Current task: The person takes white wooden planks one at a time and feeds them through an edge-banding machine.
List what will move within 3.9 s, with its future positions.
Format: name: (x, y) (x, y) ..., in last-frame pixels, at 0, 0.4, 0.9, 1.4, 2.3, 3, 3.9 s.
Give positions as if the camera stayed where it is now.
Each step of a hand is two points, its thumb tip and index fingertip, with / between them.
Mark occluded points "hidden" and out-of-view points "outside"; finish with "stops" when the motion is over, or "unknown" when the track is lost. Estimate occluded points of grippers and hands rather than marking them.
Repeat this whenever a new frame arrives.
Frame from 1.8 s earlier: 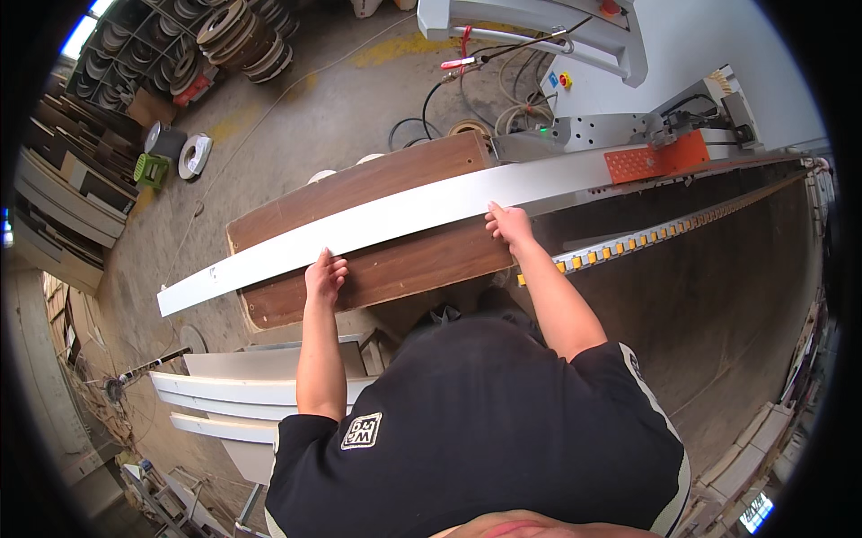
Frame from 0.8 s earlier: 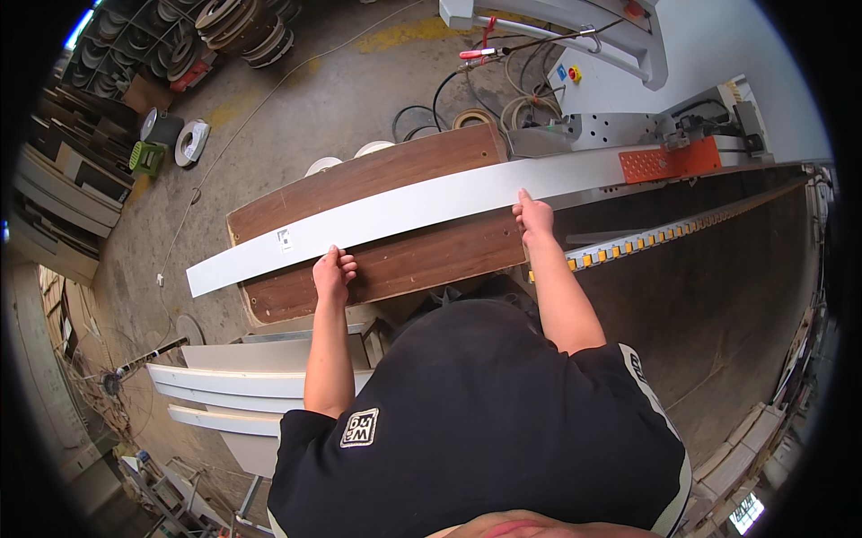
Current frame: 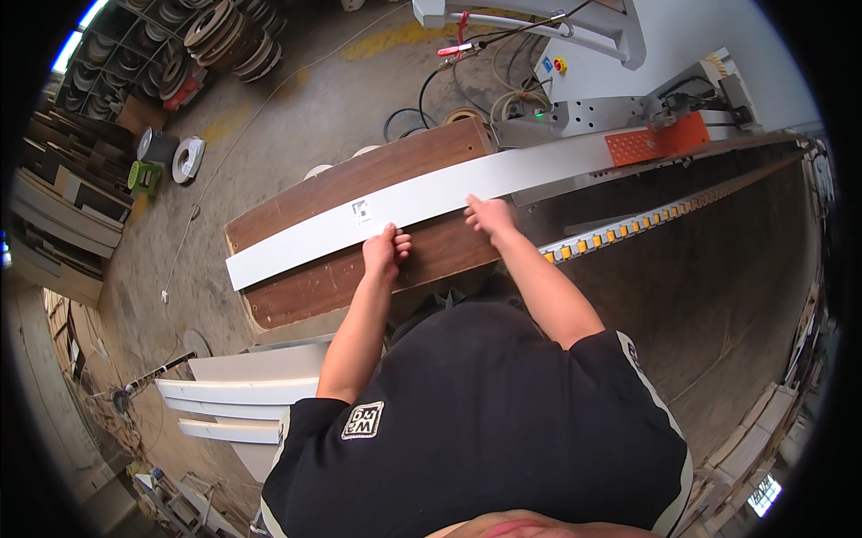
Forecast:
long white plank: (532, 165) (557, 160) (555, 162) (561, 157) (597, 150) (590, 154) hidden
left hand: (391, 224)/(399, 233) (378, 235)/(388, 240) (339, 247)/(345, 254) (399, 222)/(408, 232) (465, 216)/(469, 230) (468, 231)/(468, 236) (468, 362)/(463, 363)
right hand: (470, 195)/(469, 211) (495, 186)/(494, 203) (554, 170)/(554, 187) (496, 186)/(495, 203) (541, 172)/(537, 190) (547, 172)/(543, 188) (532, 254)/(531, 260)

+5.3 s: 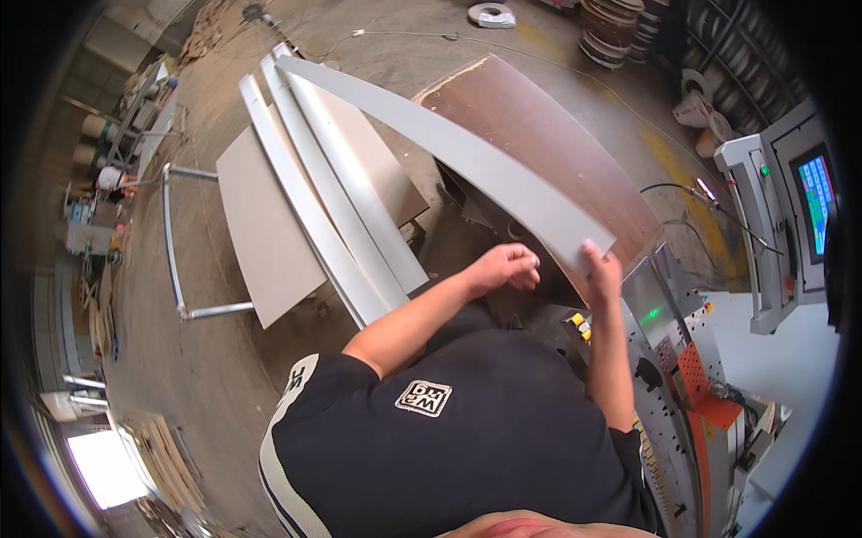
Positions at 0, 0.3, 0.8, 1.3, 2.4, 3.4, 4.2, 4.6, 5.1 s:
long white plank: (451, 144) (503, 107) (543, 170) (529, 189) (550, 186) (589, 223) (616, 229) (582, 219) (593, 220)
left hand: (532, 260)/(536, 265) (507, 180)/(507, 172) (467, 132)/(491, 114) (492, 143)/(519, 130) (484, 138)/(513, 123) (545, 184)/(575, 173) (602, 254)/(619, 244) (520, 156)/(516, 167) (517, 146)/(512, 156)
right hand: (587, 244)/(584, 244) (676, 225)/(669, 230) (659, 319)/(653, 328) (526, 221)/(536, 203) (627, 294)/(612, 303) (639, 304)/(624, 308) (655, 334)/(639, 338) (606, 257)/(592, 264) (634, 299)/(621, 304)

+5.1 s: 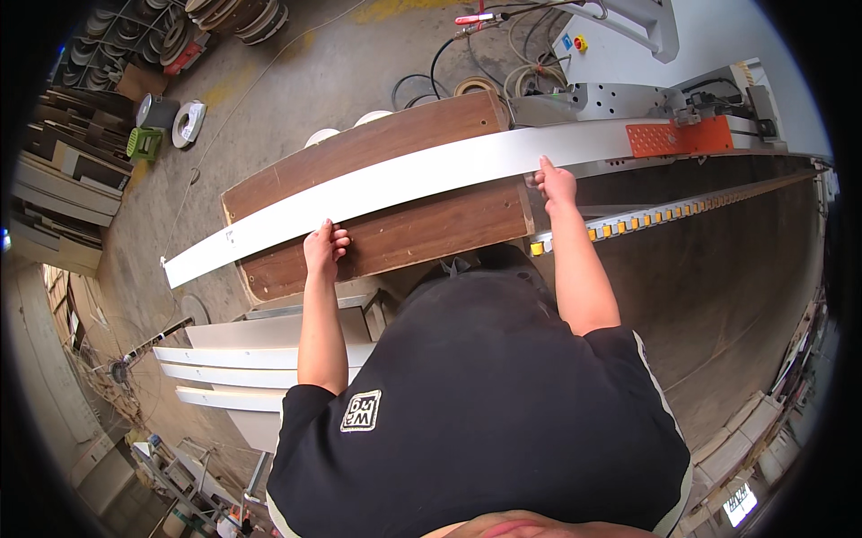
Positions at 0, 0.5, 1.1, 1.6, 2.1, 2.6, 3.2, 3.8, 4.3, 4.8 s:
long white plank: (438, 167) (474, 155) (513, 152) (538, 146) (527, 148) (533, 144) (604, 138) (603, 140) (602, 135) hidden
left hand: (327, 220)/(337, 227) (328, 218)/(338, 225) (325, 224)/(335, 230) (327, 220)/(337, 227) (328, 221)/(338, 226) (329, 221)/(340, 228) (329, 219)/(340, 226) (329, 222)/(340, 229) (366, 244)/(375, 248) (451, 332)/(452, 333)
right hand: (541, 157)/(540, 176) (492, 165)/(500, 178) (536, 157)/(534, 175) (575, 145)/(573, 167) (487, 167)/(484, 183) (554, 152)/(555, 169) (500, 162)/(500, 178) (528, 159)/(526, 177) (577, 143)/(573, 159) (580, 166)/(574, 183)

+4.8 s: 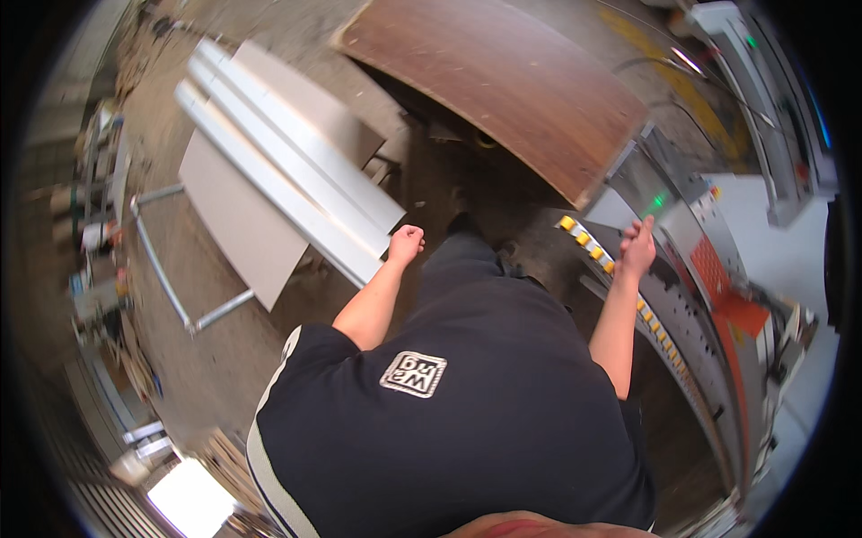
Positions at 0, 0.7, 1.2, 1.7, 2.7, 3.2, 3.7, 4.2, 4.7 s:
long white plank: (307, 139) (309, 153) (273, 123) (338, 33) (515, 61) (528, 78) (539, 81) (526, 62) (522, 69)
left hand: (422, 231)/(422, 234) (389, 222)/(400, 219) (384, 182)/(398, 181) (475, 96)/(481, 107) (409, 54)/(439, 31) (438, 65)/(471, 48) (440, 52)/(460, 48) (455, 42)/(462, 42) (440, 59)/(467, 44)
right hand: (650, 218)/(633, 226) (553, 265)/(552, 269) (502, 216)/(504, 215) (523, 51)/(523, 60) (653, 243)/(644, 247) (636, 214)/(619, 222) (646, 229)/(633, 242) (664, 223)/(638, 228) (640, 230)/(622, 229)

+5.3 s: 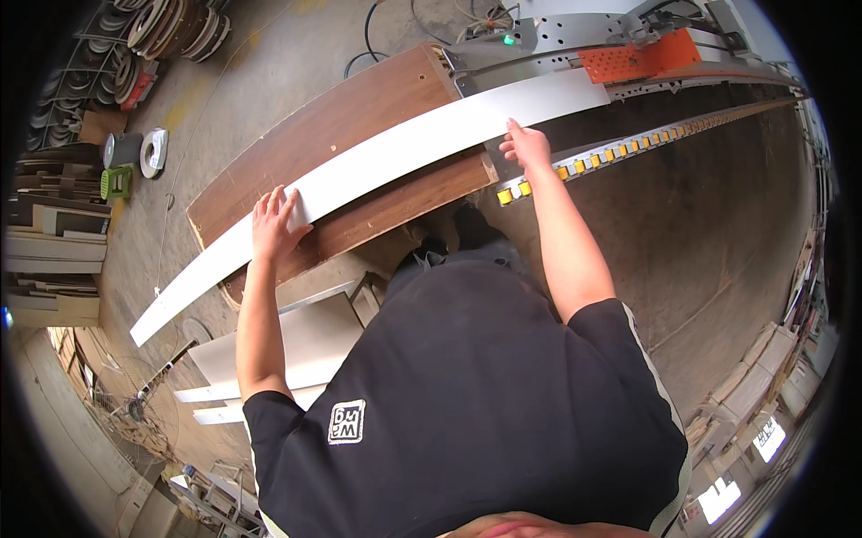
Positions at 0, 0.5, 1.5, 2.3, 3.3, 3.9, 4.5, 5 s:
long white plank: (370, 163) (371, 146) (406, 124) (393, 135) (430, 115) (460, 102) (500, 90) (547, 76)
left hand: (305, 229)/(295, 190) (310, 212)/(300, 174) (408, 153)/(401, 113) (285, 220)/(297, 222) (294, 217)/(300, 219) stops
right hand: (508, 122)/(506, 140) (502, 103)/(499, 122) (575, 81)/(569, 99) (495, 106)/(494, 125) (462, 115)/(459, 133) (535, 87)/(532, 105) (459, 115)/(460, 135) (523, 91)/(519, 110)

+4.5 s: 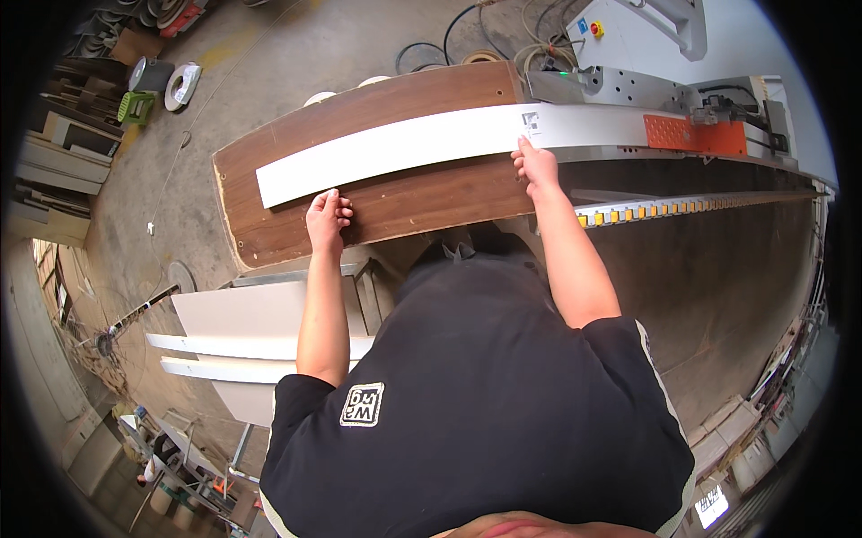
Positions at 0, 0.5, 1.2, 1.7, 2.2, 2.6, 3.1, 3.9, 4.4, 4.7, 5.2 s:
long white plank: (566, 126) (611, 127) (616, 127) (620, 126) (622, 127) (618, 120) hidden hidden hidden hidden hidden
long white plank: (263, 348) (263, 348) (263, 348) (263, 348) (263, 348) (263, 348) (263, 348) (353, 401) (331, 409) (319, 413) (264, 278)
left hand: (335, 191)/(339, 194) (333, 188)/(337, 191) (337, 192)/(341, 195) (340, 187)/(343, 189) (338, 192)/(340, 193) (394, 229)/(397, 229) (447, 324)/(450, 323) (428, 324)/(437, 318) (432, 324)/(433, 320) (430, 318)/(433, 308) (410, 270)/(416, 267)
right hand: (520, 137)/(514, 156) (580, 131)/(573, 147) (529, 136)/(523, 155) (547, 130)/(539, 148) (557, 131)/(552, 148) (590, 122)/(583, 138) (595, 154)/(581, 155) (527, 259)/(535, 256) (531, 262)/(537, 256) (465, 301)/(462, 293) (398, 154)/(405, 163)

